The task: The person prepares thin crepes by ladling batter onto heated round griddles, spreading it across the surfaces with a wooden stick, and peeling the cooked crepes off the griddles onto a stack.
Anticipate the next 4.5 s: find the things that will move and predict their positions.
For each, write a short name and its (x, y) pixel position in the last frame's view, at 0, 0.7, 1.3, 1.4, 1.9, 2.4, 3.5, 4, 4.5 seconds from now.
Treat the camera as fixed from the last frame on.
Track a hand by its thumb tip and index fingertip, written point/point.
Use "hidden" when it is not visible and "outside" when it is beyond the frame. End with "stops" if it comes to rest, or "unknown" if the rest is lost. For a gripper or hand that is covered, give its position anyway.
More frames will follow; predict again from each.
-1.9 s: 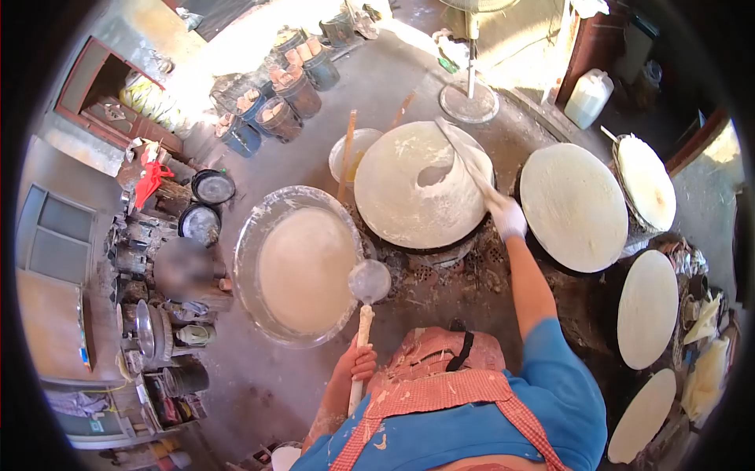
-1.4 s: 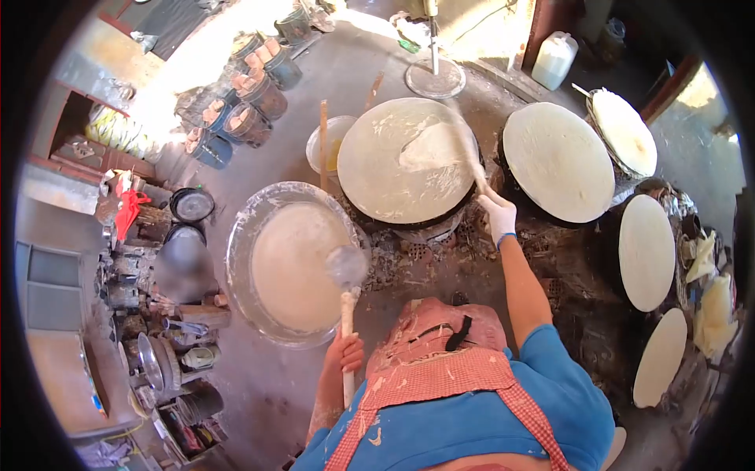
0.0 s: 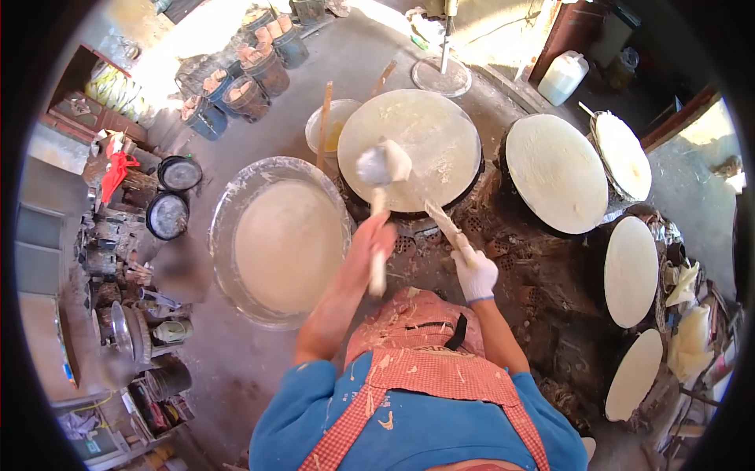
metal ladle with pale handle: (380, 198) (406, 202) (451, 124) (455, 119) (426, 149) (498, 288) (549, 342) (575, 390) (578, 381)
long wooden spreading stick: (436, 215) (506, 179) (491, 157) (497, 158) (505, 158) (571, 264) (602, 375) (580, 412) (617, 365)
left hand: (385, 223)/(387, 213) (409, 212)/(413, 210) (459, 134)/(452, 136) (457, 125)/(450, 130) (409, 186)/(424, 169) (480, 294)/(498, 295) (537, 341)/(543, 349) (567, 388)/(572, 390) (569, 383)/(570, 379)
right hand: (458, 257)/(463, 247) (515, 233)/(523, 236) (507, 209)/(512, 194) (514, 210)/(517, 194) (505, 213)/(518, 199) (551, 317)/(560, 305) (565, 404)/(569, 402) (545, 438)/(551, 443) (600, 408)/(609, 406)

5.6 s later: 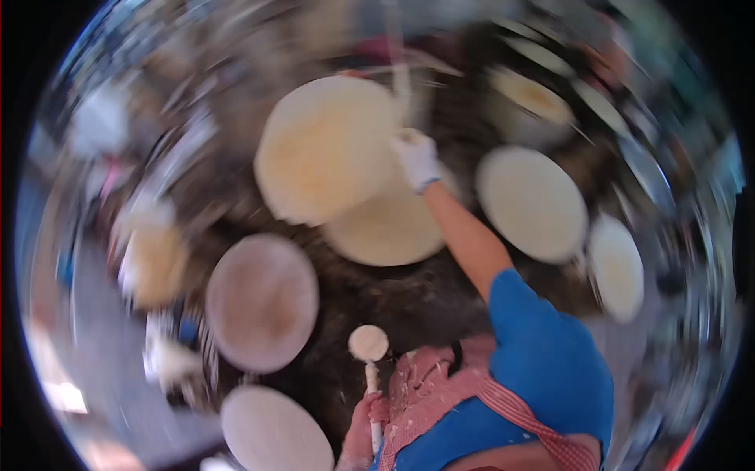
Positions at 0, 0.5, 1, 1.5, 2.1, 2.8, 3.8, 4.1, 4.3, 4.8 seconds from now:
metal ladle with pale handle: (372, 377) (505, 325) (511, 326) (452, 372) (464, 461) (591, 456) hidden outside outside (315, 417)
long wooden spreading stick: (401, 73) (674, 288) (654, 298) (475, 264) (391, 426) outside hidden outside outside (346, 313)
thin round crepe: (330, 150) (620, 252) (610, 277) (620, 254) stops
left hand: (380, 384)/(374, 394) (497, 339)/(508, 328) (503, 342)/(506, 334) (458, 381)/(456, 389) (464, 454)/(470, 455) (591, 447)/(588, 452) unknown
right hand: (399, 142)/(399, 144) (645, 295)/(646, 295) (628, 316)/(625, 320) (510, 294)/(511, 282) (431, 383)/(428, 378) outside outside outside outside (420, 279)/(421, 267)

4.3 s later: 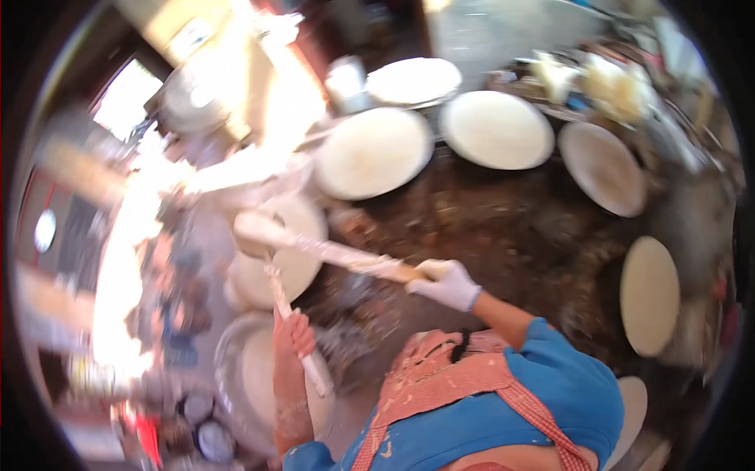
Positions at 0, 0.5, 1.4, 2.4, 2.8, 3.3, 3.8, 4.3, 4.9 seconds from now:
metal ladle with pale handle: (277, 286) (575, 166) (607, 137) (548, 149) (549, 152) (548, 156) (551, 144) (538, 163) (534, 171)
long wooden spreading stick: (340, 254) (611, 230) (636, 187) (615, 153) (616, 159) (628, 169) (612, 169) (611, 178) (612, 184)
left hand: (293, 312)/(291, 313) (568, 173)/(575, 173) (595, 145)/(604, 133) (527, 158)/(539, 147) (533, 162)/(541, 150) (537, 170)/(542, 153) (555, 162)/(543, 151) (541, 177)/(533, 168) (539, 184)/(529, 175)
right hand: (414, 288)/(418, 281) (625, 293)/(628, 299) (635, 218)/(638, 215) (614, 180)/(616, 181) (619, 184)/(618, 183) (634, 192)/(630, 192) (631, 197)/(625, 196) (639, 203)/(632, 200) (642, 205)/(636, 202)

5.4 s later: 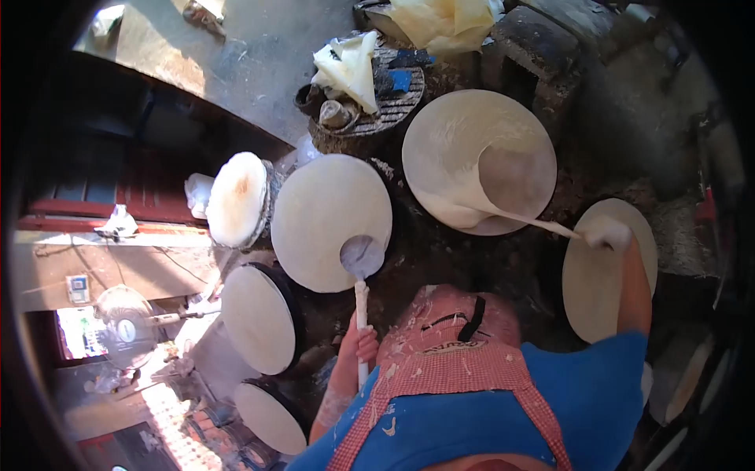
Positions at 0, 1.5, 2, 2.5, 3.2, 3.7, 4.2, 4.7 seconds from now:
metal ladle with pale handle: (361, 300) (374, 321) (397, 311) (358, 314) (379, 268) (436, 207) (415, 276) (387, 349)
long wooden spreading stick: (519, 218) (533, 221) (541, 148) (549, 201) (512, 202) (544, 232) (469, 248) (512, 214)
left hand: (367, 329)/(359, 305) (362, 353)/(369, 326) (387, 339)/(392, 315) (356, 335)/(352, 343) (377, 280)/(365, 292) (451, 220)/(442, 214) (408, 286)/(409, 285) (392, 355)/(391, 352)
right hand: (586, 245)/(575, 237) (532, 271)/(538, 267) (546, 202)/(551, 193) (535, 247)/(537, 236) (534, 247)/(541, 242) (537, 277)/(545, 280) (505, 306)/(512, 302) (524, 259)/(537, 248)

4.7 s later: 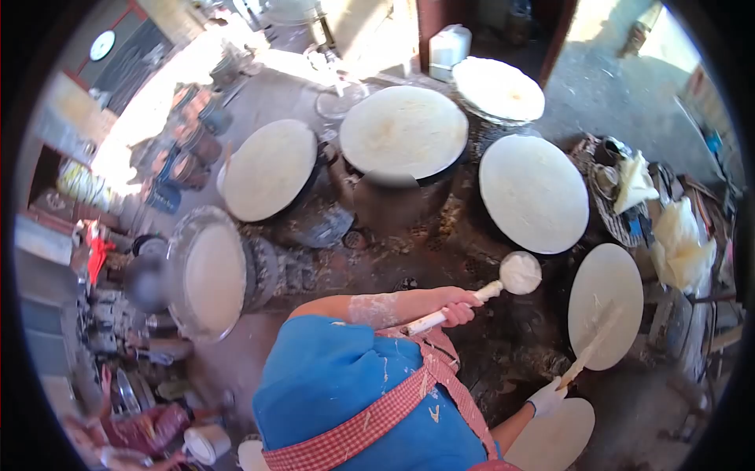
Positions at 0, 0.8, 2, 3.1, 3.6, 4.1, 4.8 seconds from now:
metal ladle with pale handle: (484, 293) (319, 262) (331, 214) (373, 160) (373, 166) (357, 197) (464, 307)
long wooden spreading stick: (587, 351) (403, 216) (344, 33) (550, 94) (423, 74) (506, 114) (560, 337)
thin round crepe: (403, 132) (403, 132) (406, 80) (494, 99) (500, 93) stops
left hand: (480, 300)/(479, 298) (314, 275)/(319, 270) (325, 229)/(334, 221) (365, 169)/(375, 168) (364, 176)/(375, 178) (337, 205)/(353, 205) (439, 302)/(453, 315)
right hand: (559, 375)/(563, 381) (433, 266)/(447, 260) (417, 45)/(423, 44) (528, 117)/(531, 120) (452, 103)/(454, 105) (499, 166)/(507, 170) (525, 367)/(526, 375)

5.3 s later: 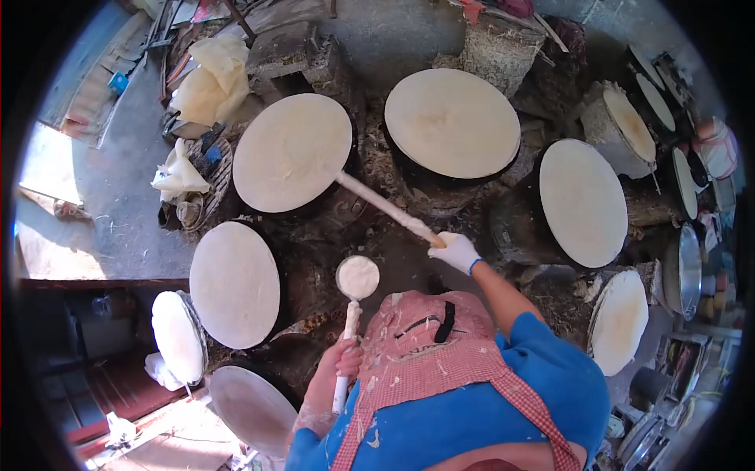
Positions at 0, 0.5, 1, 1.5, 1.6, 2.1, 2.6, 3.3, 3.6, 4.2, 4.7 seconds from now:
metal ladle with pale handle: (352, 320) (423, 149) (407, 141) (397, 148) (381, 151) (347, 207) (373, 249) (399, 354) (441, 441) (501, 456) outside
long wooden spreading stick: (388, 208) (492, 160) (468, 147) (430, 153) (437, 169) (466, 150) (443, 161) (460, 103) (299, 275) outside outside
left hand: (351, 339)/(356, 323) (433, 159)/(424, 158) (422, 148)/(412, 148) (405, 151)/(396, 159) (382, 160)/(373, 175) (340, 230)/(348, 215) (362, 277)/(363, 268) (409, 365)/(403, 358) (455, 436)/(444, 433) (498, 455)/(496, 455) outside
right hand: (431, 253)/(437, 245) (506, 216)/(511, 196) (477, 192)/(483, 187) (449, 200)/(446, 193) (454, 205)/(447, 194) (481, 194)/(486, 186) (470, 197)/(475, 192) (491, 142)/(493, 130) (370, 260)/(363, 250) outside outside

